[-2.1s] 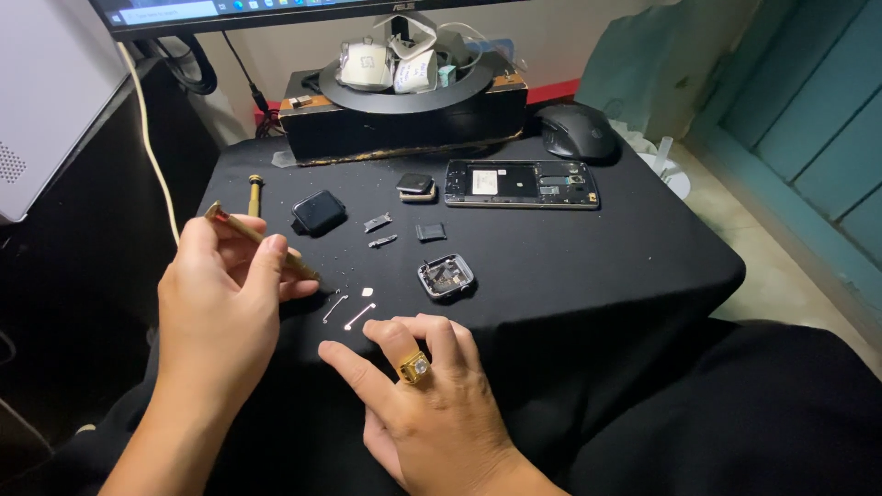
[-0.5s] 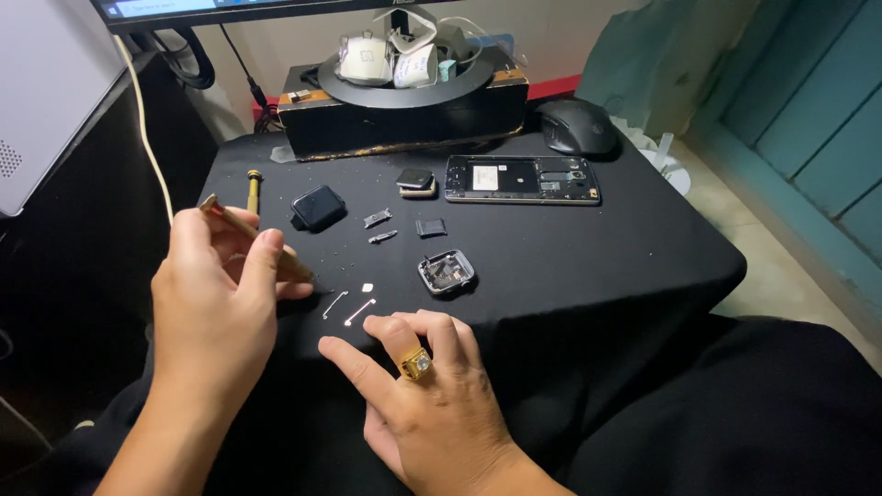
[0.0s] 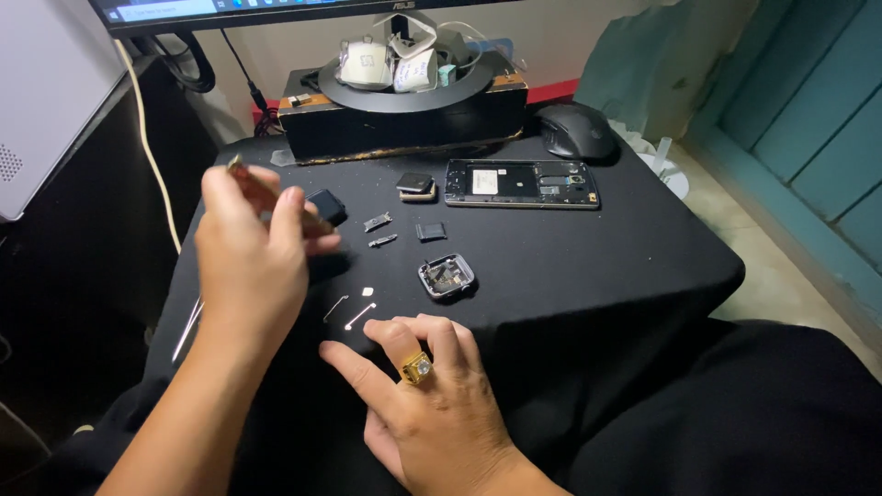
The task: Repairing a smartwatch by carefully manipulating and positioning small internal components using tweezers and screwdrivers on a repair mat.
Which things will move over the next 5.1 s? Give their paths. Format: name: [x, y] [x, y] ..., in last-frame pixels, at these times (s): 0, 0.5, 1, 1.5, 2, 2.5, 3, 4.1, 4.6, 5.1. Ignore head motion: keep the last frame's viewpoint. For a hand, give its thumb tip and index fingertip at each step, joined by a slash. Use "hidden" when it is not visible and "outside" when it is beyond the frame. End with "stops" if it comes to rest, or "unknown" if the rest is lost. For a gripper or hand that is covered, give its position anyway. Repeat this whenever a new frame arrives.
gold screwdriver with red band: [281, 197] [285, 159] [255, 224] [253, 220] [234, 234] [248, 195] [345, 155] [212, 189] [319, 150] [248, 143]
curved metal tweezers: [190, 322] [190, 322] [190, 322] [190, 322] [190, 322] [190, 322] [190, 322] [190, 322] [190, 322] [209, 301]
left hand: [288, 191]/[274, 188] [281, 146]/[262, 139] [261, 217]/[237, 210] [259, 211]/[237, 207] [238, 222]/[216, 219] [248, 182]/[241, 186] [350, 141]/[337, 145] [220, 173]/[207, 182] [321, 135]/[309, 141] [232, 109]/[220, 121]

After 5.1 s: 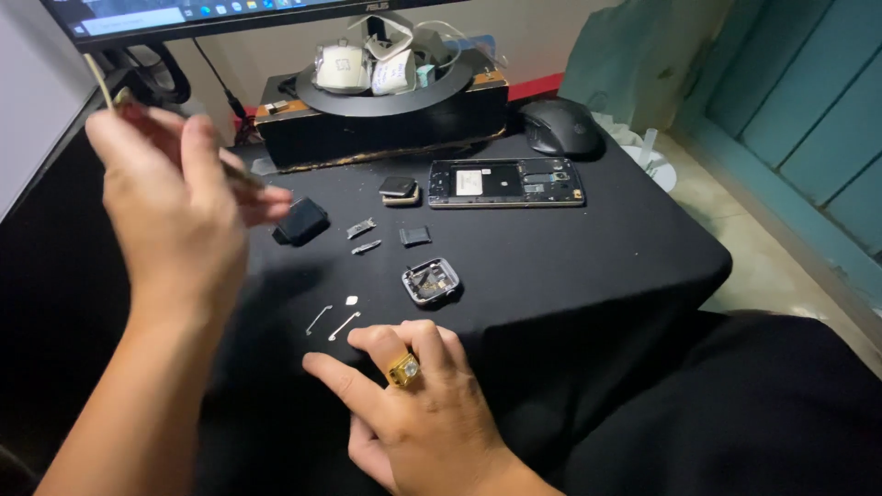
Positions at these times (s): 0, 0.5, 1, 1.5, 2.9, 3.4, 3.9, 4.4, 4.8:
gold screwdriver with red band: [207, 156] [254, 264] [234, 290] stops
curved metal tweezers: [190, 303] [197, 296] [202, 289] [188, 289] [259, 343] [261, 335] [255, 329] [310, 263] [287, 306]
thin bent metal bracket: [318, 318] [318, 318] [318, 318] [318, 318] [318, 318] [318, 318] [315, 302] [368, 255] [366, 256]
left hand: [194, 120]/[182, 132] [260, 275]/[272, 249] [175, 287]/[184, 279] [182, 302]/[188, 321] [278, 342]/[274, 353] [280, 334]/[277, 346] [273, 330]/[268, 340] [331, 260]/[328, 271] [311, 305]/[308, 313]
right hand: [364, 409]/[311, 361] [430, 297]/[406, 227] [437, 301]/[409, 240] [439, 308]/[419, 244] [439, 310]/[411, 248] [438, 311]/[411, 253] stops

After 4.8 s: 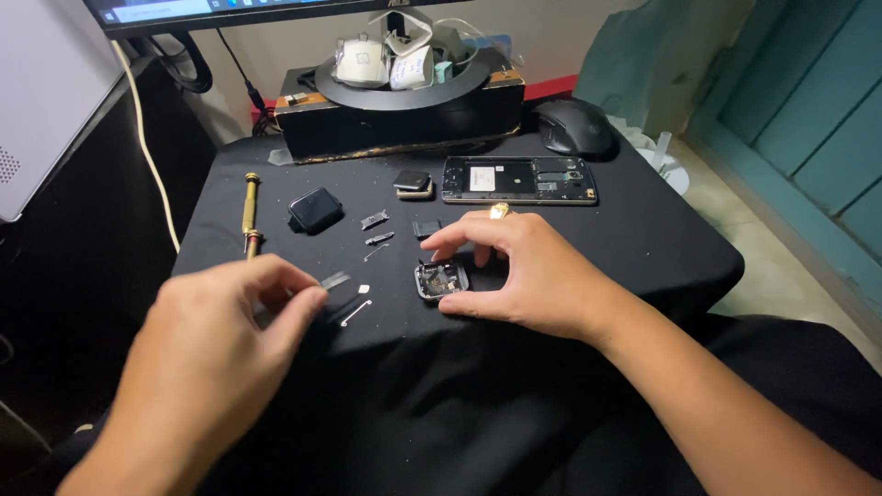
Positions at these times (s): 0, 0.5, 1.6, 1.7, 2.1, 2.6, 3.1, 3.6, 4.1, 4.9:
curved metal tweezers: [296, 299] [299, 316] [301, 308] [301, 307] [292, 288] [293, 260] [286, 333] [284, 335] [288, 342] [279, 268]
thin metal bracket with round ends: [356, 313] [356, 313] [356, 313] [356, 313] [356, 313] [356, 313] [356, 313] [356, 313] [355, 311] [337, 258]
tiny square metal plate: [364, 289] [364, 289] [361, 291] [361, 290] [350, 268] [360, 251] stops
left hand: [320, 299]/[316, 307] [316, 311]/[318, 332] [317, 302]/[315, 344] [318, 303]/[316, 346] [303, 281]/[307, 317] [316, 251]/[308, 277] [307, 323]/[300, 366] [313, 338]/[314, 347] [320, 347]/[317, 346] [300, 269]/[293, 280]
right hand: [444, 307]/[421, 253] [444, 307]/[420, 253] [449, 306]/[373, 294] [450, 308]/[373, 293] [448, 302]/[405, 255] [447, 300]/[418, 254] [449, 308]/[372, 305] [448, 307]/[372, 310] [448, 307]/[373, 311] [449, 303]/[421, 237]

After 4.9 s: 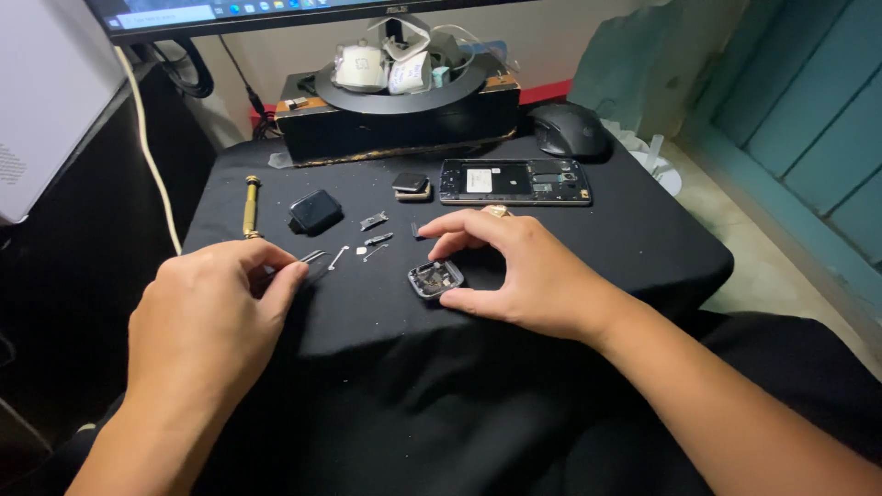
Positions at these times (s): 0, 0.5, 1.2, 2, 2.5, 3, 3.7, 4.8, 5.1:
curved metal tweezers: [280, 269] [376, 309] [383, 309] [379, 308] [373, 312] [369, 312] [369, 313] [366, 308] [364, 306]
open smartwatch case: [436, 280] [430, 283] [426, 279] [419, 282] stops
left hand: [301, 270]/[293, 280] [404, 316]/[395, 305] [409, 312]/[398, 311] [406, 305]/[405, 306] [398, 312]/[391, 315] [395, 311]/[388, 317] [394, 311]/[390, 317] [389, 314]/[387, 312] [387, 313]/[383, 308]
right hand: [446, 301]/[419, 238] [432, 314]/[425, 259] [432, 308]/[425, 269] [424, 319]/[442, 279] [421, 315]/[413, 261] [423, 317]/[411, 262] [424, 317]/[415, 262] [423, 317]/[420, 263] [424, 319]/[423, 265]

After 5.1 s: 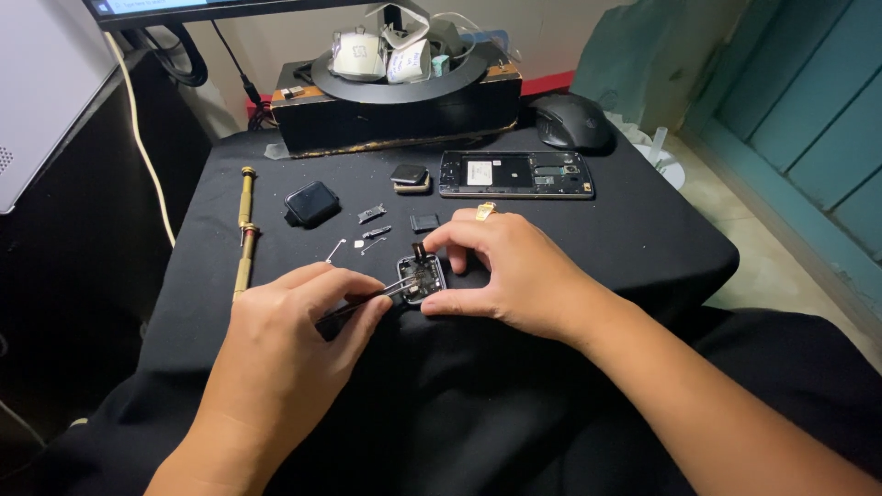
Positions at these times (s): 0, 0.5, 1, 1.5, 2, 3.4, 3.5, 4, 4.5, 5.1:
left hand: [387, 306]/[383, 301] [387, 303]/[382, 296] [386, 301]/[383, 297] [392, 296]/[387, 296] [395, 290]/[393, 285] [392, 290]/[390, 288] [394, 289]/[389, 289] [395, 295]/[389, 291] stops

